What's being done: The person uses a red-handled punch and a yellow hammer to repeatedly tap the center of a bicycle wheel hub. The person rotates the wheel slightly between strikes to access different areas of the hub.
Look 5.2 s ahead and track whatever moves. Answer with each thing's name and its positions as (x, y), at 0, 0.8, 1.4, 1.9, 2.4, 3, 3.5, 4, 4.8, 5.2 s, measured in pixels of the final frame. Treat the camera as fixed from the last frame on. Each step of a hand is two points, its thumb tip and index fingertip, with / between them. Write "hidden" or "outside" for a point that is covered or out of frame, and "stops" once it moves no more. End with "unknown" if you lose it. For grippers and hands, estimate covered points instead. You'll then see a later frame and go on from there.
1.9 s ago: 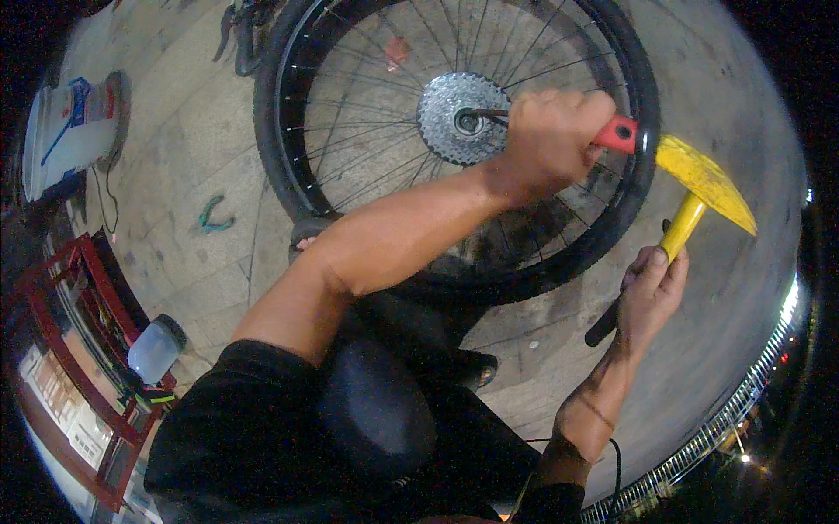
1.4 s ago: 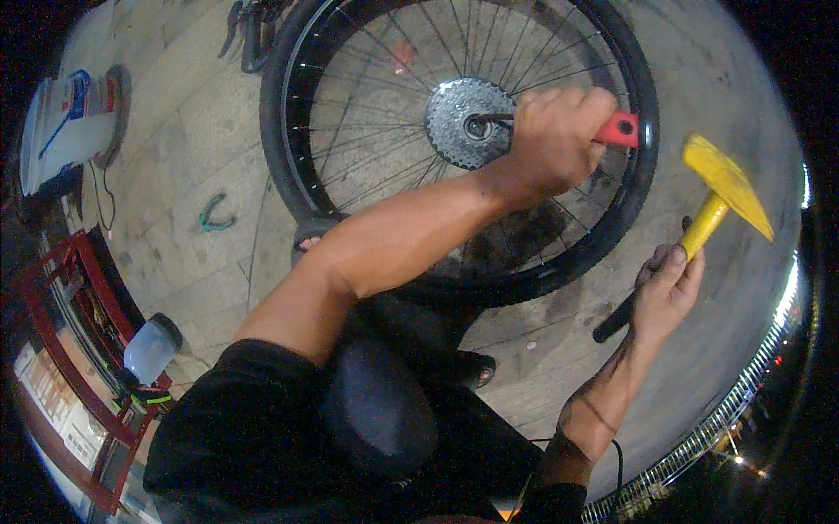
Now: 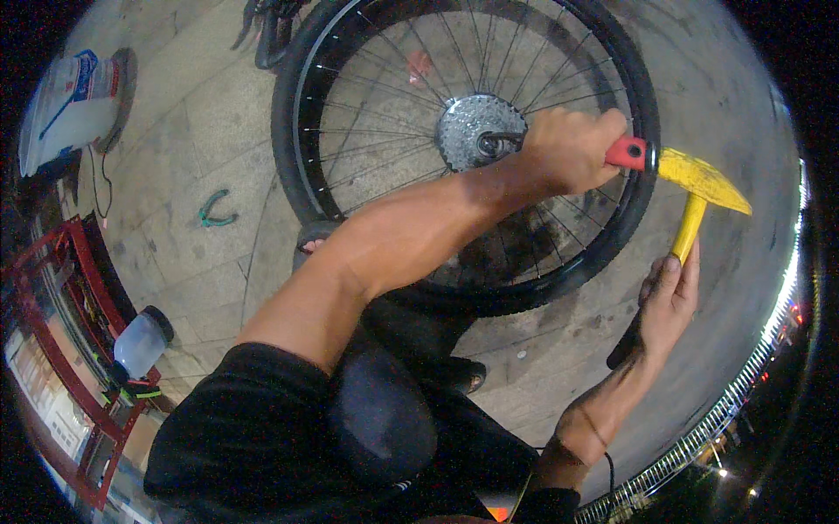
red-handled punch: (623, 152) (618, 135) (615, 121) (592, 114) (573, 98) (581, 95) (591, 88) (575, 79) (577, 79) (571, 99)
yellow hammer: (692, 219) (716, 200) (711, 176) (699, 160) (676, 127) (685, 126) (692, 120) (713, 103) (702, 226) (691, 240)
left hand: (614, 167)/(608, 135) (615, 152)/(605, 118) (616, 140)/(601, 107) (595, 126)/(582, 96) (583, 116)/(569, 82) (586, 115)/(570, 81) (588, 111)/(574, 75) (587, 95)/(566, 55) (604, 111)/(595, 90) (593, 135)/(587, 114)
right hand: (675, 257)/(689, 233) (691, 234)/(702, 211) (701, 216)/(710, 188) (681, 203)/(693, 175) (683, 181)/(694, 146) (699, 175)/(709, 144) (699, 173)/(703, 142) (711, 149)/(716, 121) (683, 261)/(695, 234) (670, 276)/(683, 248)

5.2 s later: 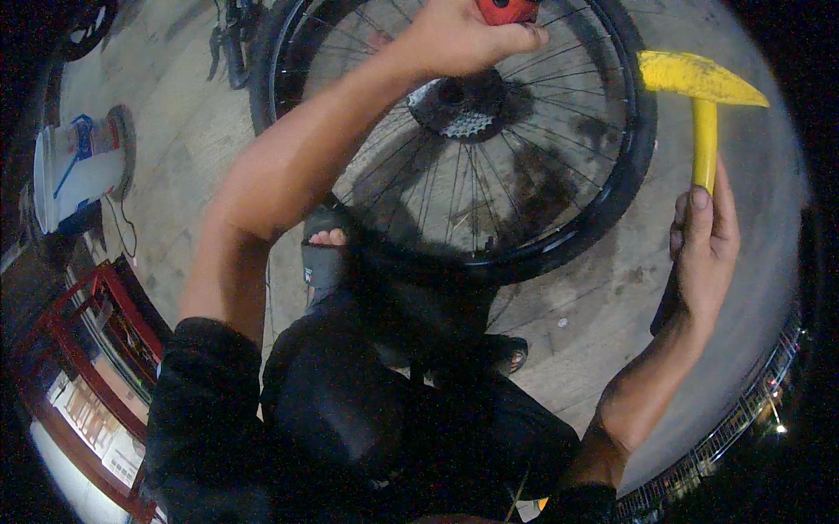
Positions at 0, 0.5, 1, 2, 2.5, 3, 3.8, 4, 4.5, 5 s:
red-handled punch: (501, 10) (442, 66) (450, 74) (436, 80) (465, 240) (436, 221) (386, 195) (396, 206) (417, 216) (434, 222)
yellow hammer: (705, 139) (692, 165) (675, 173) (672, 200) (655, 208) (641, 196) (482, 282) (444, 311) (426, 322) (448, 327)
left hand: (542, 39)/(525, 19) outside (525, 6)/outside (469, 2)/outside (484, 256)/(499, 246) (470, 224)/(469, 204) (425, 200)/(419, 184) (433, 213)/(429, 192) (445, 219)/(444, 199) (460, 217)/(458, 201)
right hand: (694, 186)/(701, 153) (681, 209)/(691, 175) (669, 216)/(678, 186) (663, 240)/(676, 208) (647, 251)/(657, 220) (638, 241)/(652, 201) (517, 310)/(514, 270) (484, 322)/(481, 285) (479, 318)/(462, 299) (490, 321)/(473, 303)

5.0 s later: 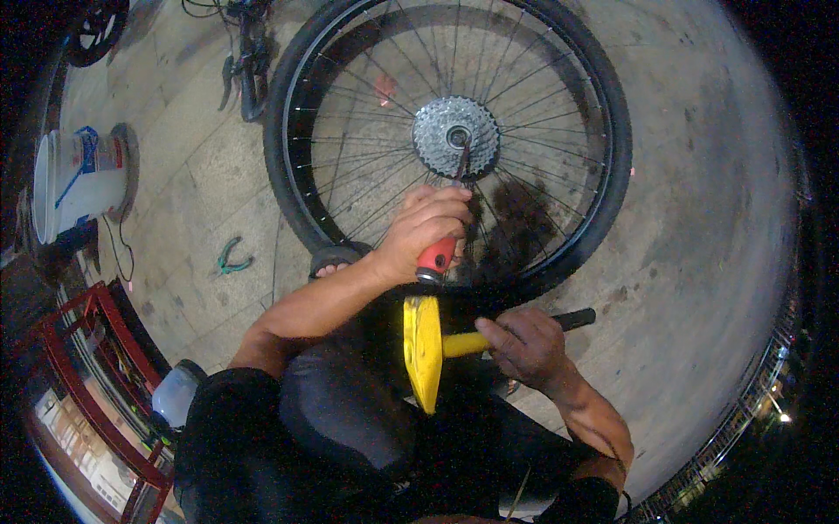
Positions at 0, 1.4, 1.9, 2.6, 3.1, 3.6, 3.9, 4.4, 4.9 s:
red-handled punch: (439, 252) (483, 248) (500, 242) (501, 235) (520, 226) (484, 245) (493, 239) (507, 235) (513, 234)
yellow hammer: (455, 346) (503, 336) (517, 337) (521, 333) (550, 335) (531, 332) (523, 333) (537, 347) (535, 332)
left hand: (462, 246)/(462, 232) (500, 238)/(498, 215) (504, 241)/(513, 202) (501, 226)/(513, 203) (513, 220)/(523, 193) (494, 232)/(500, 216) (499, 228)/(506, 212) (507, 223)/(518, 204) (512, 221)/(521, 202)
right hand: (492, 339)/(478, 322) (531, 337)/(525, 317) (539, 338)/(540, 318) (525, 343)/(538, 313) (529, 336)/(548, 305) (525, 340)/(541, 309) (521, 340)/(537, 313) (520, 338)/(535, 310) (518, 339)/(531, 307)

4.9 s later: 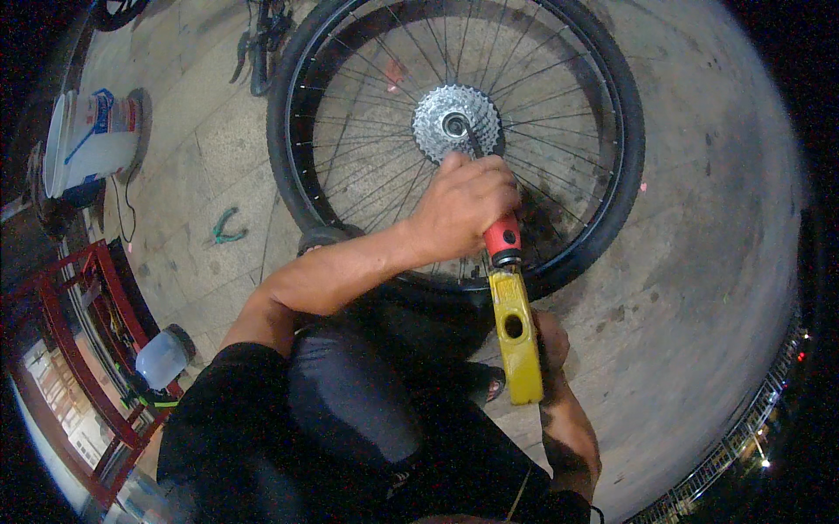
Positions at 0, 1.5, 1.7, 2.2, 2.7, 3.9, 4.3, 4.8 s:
red-handled punch: (502, 234) (493, 233) (474, 222) (486, 224) (485, 219) (469, 222) (490, 225) (497, 221)
yellow hammer: (518, 341) (513, 359) (510, 347) (507, 369) (506, 330) (517, 348) (519, 341) (517, 328)
left hand: (504, 221)/(513, 201) (512, 220)/(505, 201) (502, 212)/(497, 192) (504, 212)/(500, 193) (502, 212)/(503, 191) (497, 211)/(491, 193) (505, 217)/(504, 196) (505, 212)/(508, 197)
right hand: (499, 345)/(517, 314) (490, 340)/(476, 331) (471, 351)/(478, 330) (485, 335)/(484, 317) (486, 335)/(484, 333) (478, 340)/(486, 329) (463, 341)/(485, 317) (491, 324)/(490, 317)

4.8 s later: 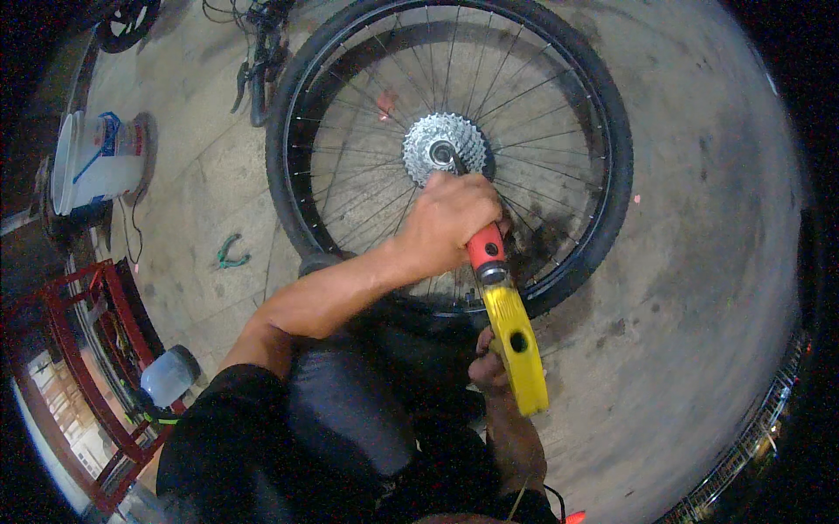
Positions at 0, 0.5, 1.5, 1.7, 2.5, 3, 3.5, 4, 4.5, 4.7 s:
red-handled punch: (485, 244) (501, 242) (514, 247) (509, 250) (500, 252) (483, 249) (499, 253) (504, 250) stops
yellow hammer: (513, 348) (533, 350) (540, 350) (539, 355) (512, 362) (515, 354) (514, 359) (526, 362) (531, 343) (542, 351)
left hand: (494, 235)/(495, 220) (498, 228)/(500, 211) (501, 250)/(507, 225) (499, 254)/(503, 231) (498, 255)/(497, 232) (488, 258)/(492, 229) (494, 261)/(499, 229) (495, 254)/(504, 228) stops
right hand: (486, 345)/(486, 338) (509, 337)/(503, 328) (517, 361)/(504, 329) (505, 359)/(493, 334) (481, 372)/(462, 346) (476, 364)/(470, 338) (480, 355)/(469, 347) (485, 365)/(475, 347) (508, 359)/(489, 334) (518, 362)/(497, 333)

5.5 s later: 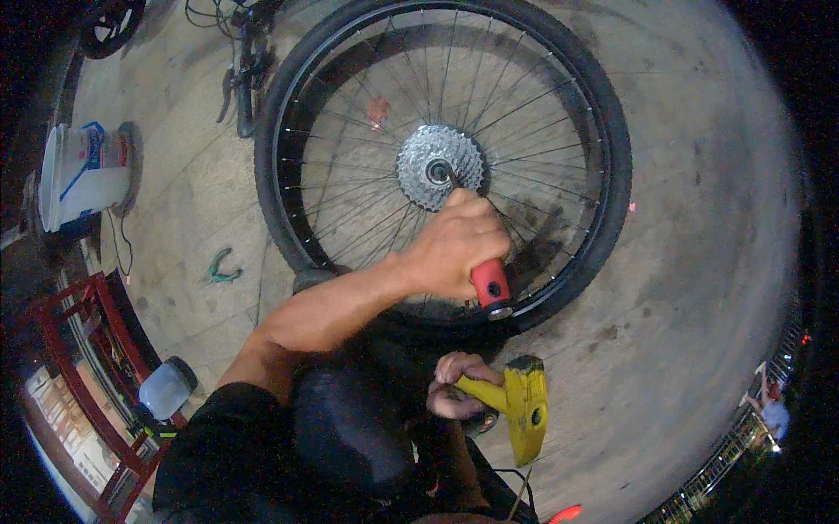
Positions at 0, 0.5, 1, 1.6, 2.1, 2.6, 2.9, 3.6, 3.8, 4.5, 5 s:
red-handled punch: (489, 280) (492, 277) (500, 278) (507, 274) (495, 273) (505, 264) (505, 270) (514, 261) (514, 261) (516, 263) (520, 251)
yellow hammer: (503, 400) (506, 371) (516, 381) (530, 385) (537, 366) (525, 366) (531, 361) (532, 352) (536, 350) (543, 354) (544, 348)
left hand: (489, 280)/(494, 255) (490, 276)/(499, 252) (496, 280)/(502, 252) (499, 269)/(503, 249) (497, 270)/(502, 246) (494, 265)/(498, 248) (493, 263)/(496, 247) (507, 260)/(509, 242) (508, 257)/(508, 240) (510, 260)/(512, 237) (512, 257)/(512, 232)
right hand: (468, 391)/(456, 368) (478, 382)/(463, 363) (487, 387)/(473, 360) (499, 379)/(481, 356) (521, 378)/(494, 353) (506, 380)/(483, 352) (516, 368)/(486, 347) (511, 364)/(493, 349) (523, 369)/(497, 347) (537, 368)/(504, 343) (537, 367)/(507, 343)

